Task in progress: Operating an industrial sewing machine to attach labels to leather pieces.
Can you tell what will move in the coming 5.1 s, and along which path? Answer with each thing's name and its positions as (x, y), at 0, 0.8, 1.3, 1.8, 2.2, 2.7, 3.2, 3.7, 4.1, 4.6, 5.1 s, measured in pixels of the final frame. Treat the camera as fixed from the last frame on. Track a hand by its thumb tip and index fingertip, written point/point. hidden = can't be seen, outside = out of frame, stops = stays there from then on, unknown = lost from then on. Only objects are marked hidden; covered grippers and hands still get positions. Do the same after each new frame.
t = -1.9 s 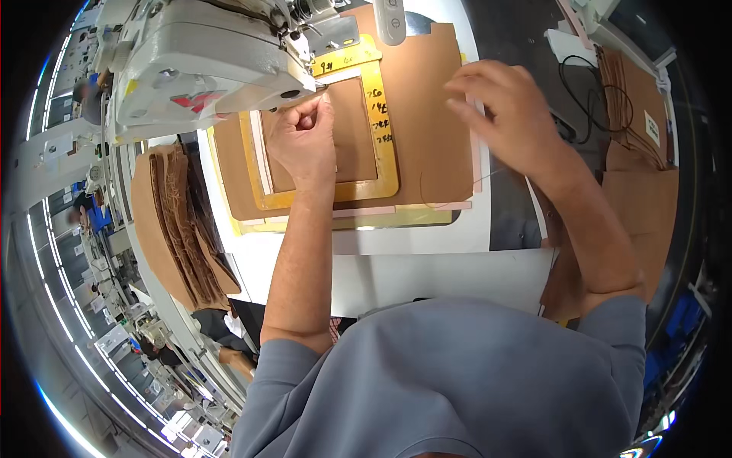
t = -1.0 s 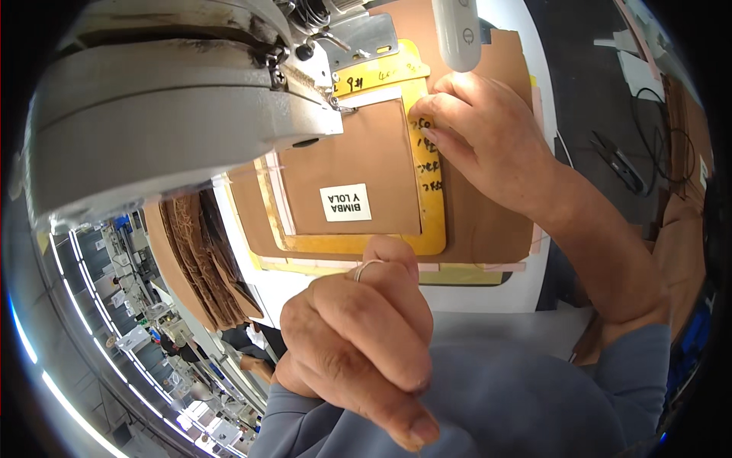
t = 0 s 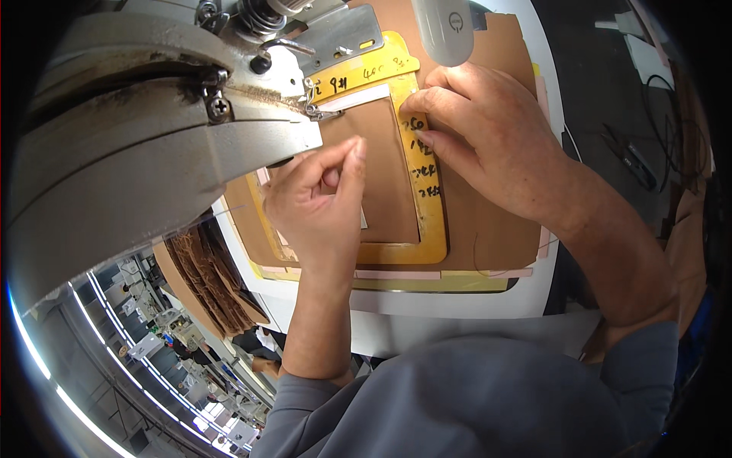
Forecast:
brown sewing thread: (359, 136) (334, 115) (344, 116) (350, 95) (350, 96) (351, 94) (347, 98) stops
left hand: (367, 152)/(362, 149) (335, 126)/(330, 122) (338, 124)/(335, 125) (345, 109)/(338, 105) (349, 108)/(347, 117) (348, 110)/(339, 105) (345, 108)/(344, 118) (347, 108)/(343, 118) (344, 108)/(338, 113) stops
right hand: (432, 132)/(426, 115) (431, 129)/(422, 113) (436, 126)/(425, 108) (432, 119)/(421, 99) (434, 116)/(423, 97) (433, 118)/(422, 98) (433, 119)/(423, 101) (428, 122)/(417, 104) (383, 114)/(366, 97) (366, 111)/(353, 103) (362, 110)/(353, 101)

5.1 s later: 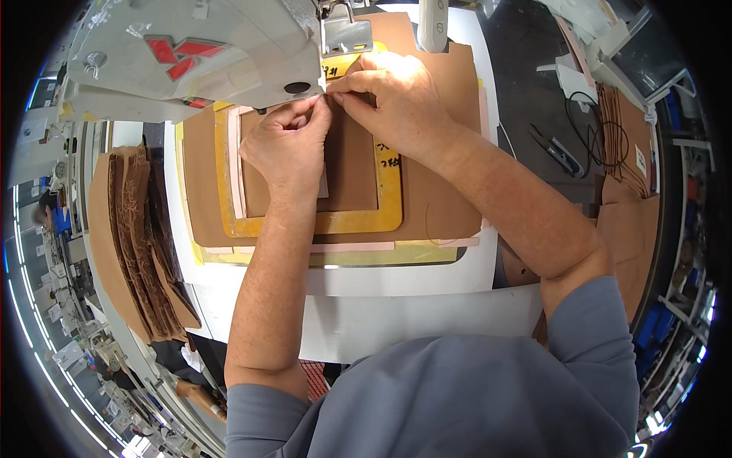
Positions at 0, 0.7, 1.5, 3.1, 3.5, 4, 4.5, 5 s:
left hand: (320, 102)/(313, 100) (322, 108)/(315, 102) (332, 110)/(326, 103) (320, 102)/(311, 102) unknown
right hand: (340, 99)/(335, 90) (340, 99)/(337, 83) (339, 102)/(350, 91) (349, 96)/(355, 88) (349, 94)/(355, 87) (349, 95)/(355, 88) (346, 96)/(354, 90) (337, 89)/(332, 81)

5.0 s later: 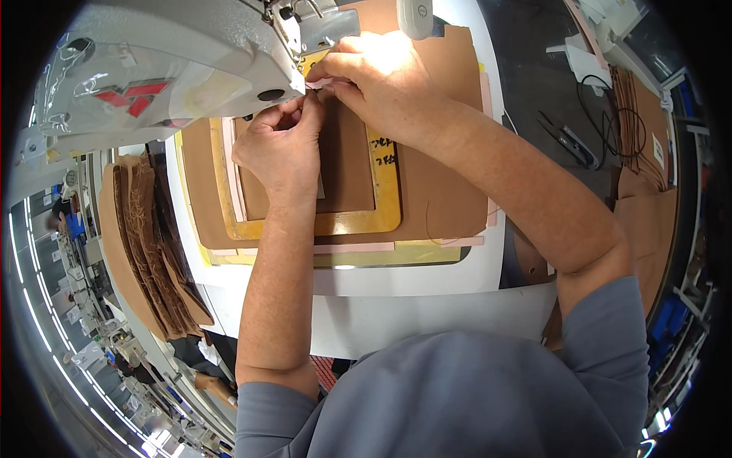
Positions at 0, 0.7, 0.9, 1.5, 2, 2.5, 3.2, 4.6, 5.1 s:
brown sewing thread: (312, 90) (308, 91) (307, 91) (303, 91) (307, 91) (302, 95) (318, 85) (345, 129) (319, 100)
left hand: (308, 98)/(300, 96) (309, 97)/(299, 99) (308, 97)/(298, 100) (305, 94)/(296, 106) (309, 96)/(299, 102) (304, 98)/(297, 103) (332, 113)/(318, 110) (346, 142)/(339, 130) (319, 110)/(311, 107)
right hand: (328, 85)/(322, 76) (317, 86)/(309, 77) (317, 86)/(310, 76) (315, 86)/(314, 78) (317, 83)/(315, 78) (319, 80)/(317, 74) (336, 68)/(322, 61) (349, 131)/(358, 126) (354, 87)/(360, 82)

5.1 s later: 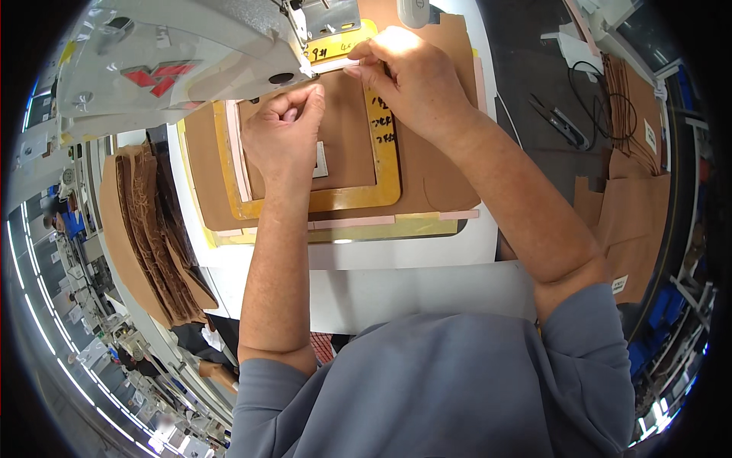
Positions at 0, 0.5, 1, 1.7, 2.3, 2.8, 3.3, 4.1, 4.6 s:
left hand: (320, 94)/(312, 91) (315, 86)/(309, 90) (312, 89)/(304, 89) (313, 88)/(306, 91) (314, 85)/(304, 84) (311, 84)/(306, 96) (308, 84)/(306, 93) (327, 91)/(319, 83) (334, 93)/(327, 86)
right hand: (354, 71)/(360, 67) (357, 69)/(365, 64) (359, 72)/(364, 67) (359, 73)/(363, 68) (360, 73)/(362, 68) (358, 75)/(361, 70) (354, 80)/(358, 73) (336, 85)/(339, 70) (343, 77)/(353, 69)

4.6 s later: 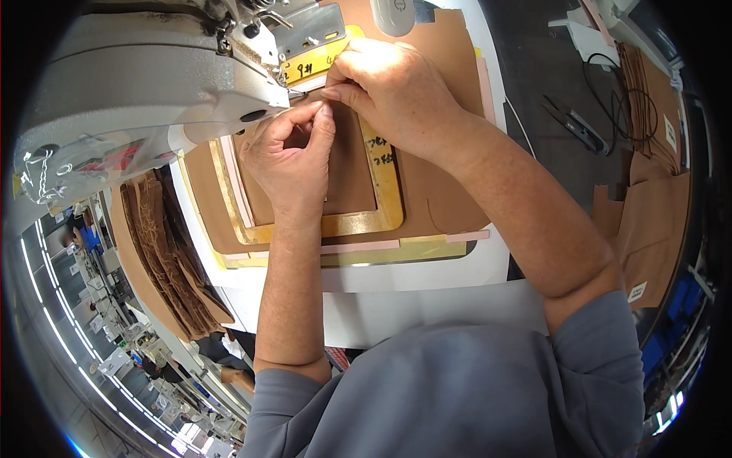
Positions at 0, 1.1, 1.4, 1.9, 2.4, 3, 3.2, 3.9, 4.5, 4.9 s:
brown sewing thread: (324, 98) (302, 96) stops
left hand: (326, 110)/(318, 103) (300, 103)/(295, 108) stops
right hand: (332, 93)/(342, 82) (339, 91)/(346, 82) (341, 90)/(346, 81) (341, 90)/(346, 81) (338, 90)/(347, 83) (337, 92)/(346, 83) (335, 91)/(340, 85) (305, 89)/(296, 83) (311, 84)/(300, 74) (310, 81)/(305, 73)

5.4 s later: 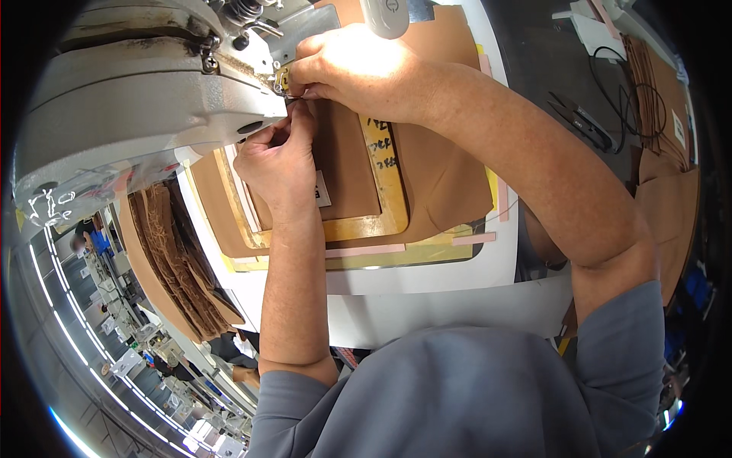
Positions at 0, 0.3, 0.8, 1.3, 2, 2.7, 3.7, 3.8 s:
black thread snips: (581, 121) (581, 121) (581, 121) (581, 121) (569, 159) (441, 159) (451, 164) (449, 159)
brown sewing thread: (296, 100) (297, 100) (301, 100) (300, 96) (341, 136) (356, 147) (385, 151) (387, 149)
left hand: (299, 103)/(299, 110) (298, 103)/(298, 108) (301, 103)/(299, 111) (302, 101)/(298, 106) (342, 145)/(338, 145) (356, 162)/(359, 156) (387, 161)/(385, 160) (388, 161)/(386, 160)
right hand: (307, 92)/(300, 85) (306, 91)/(301, 84) (311, 86)/(306, 79) (314, 73)/(316, 69) (552, 134)/(555, 116) (449, 149)/(440, 140) (388, 140)/(393, 146) (387, 140)/(395, 144)

